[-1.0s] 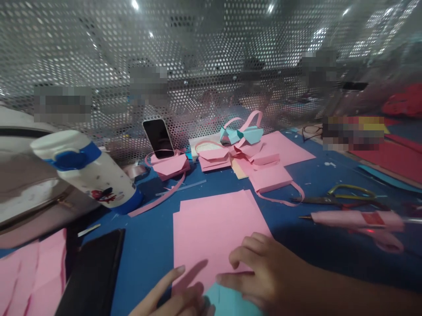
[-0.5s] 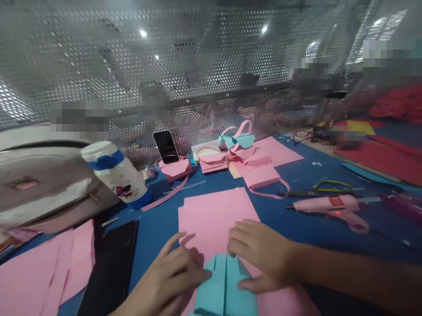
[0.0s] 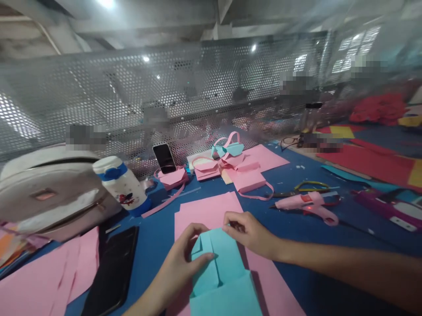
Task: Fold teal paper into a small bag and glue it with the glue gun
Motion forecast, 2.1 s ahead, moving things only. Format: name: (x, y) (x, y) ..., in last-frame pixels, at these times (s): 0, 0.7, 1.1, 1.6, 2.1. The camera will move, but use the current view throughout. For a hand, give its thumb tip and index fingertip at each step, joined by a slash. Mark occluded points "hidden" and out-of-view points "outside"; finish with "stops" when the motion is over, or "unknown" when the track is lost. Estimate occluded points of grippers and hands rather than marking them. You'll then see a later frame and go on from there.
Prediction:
teal folded paper: (221, 275) (218, 261) (219, 255) (219, 265) (229, 274)
left hand: (213, 252)/(209, 236) (211, 235)/(214, 235) (204, 228)/(211, 229) (210, 230)/(204, 240) (223, 244)/(219, 243)
right hand: (221, 228)/(231, 235) (219, 231)/(224, 232) (226, 220)/(234, 227) (221, 229)/(221, 235) (220, 234)/(223, 241)

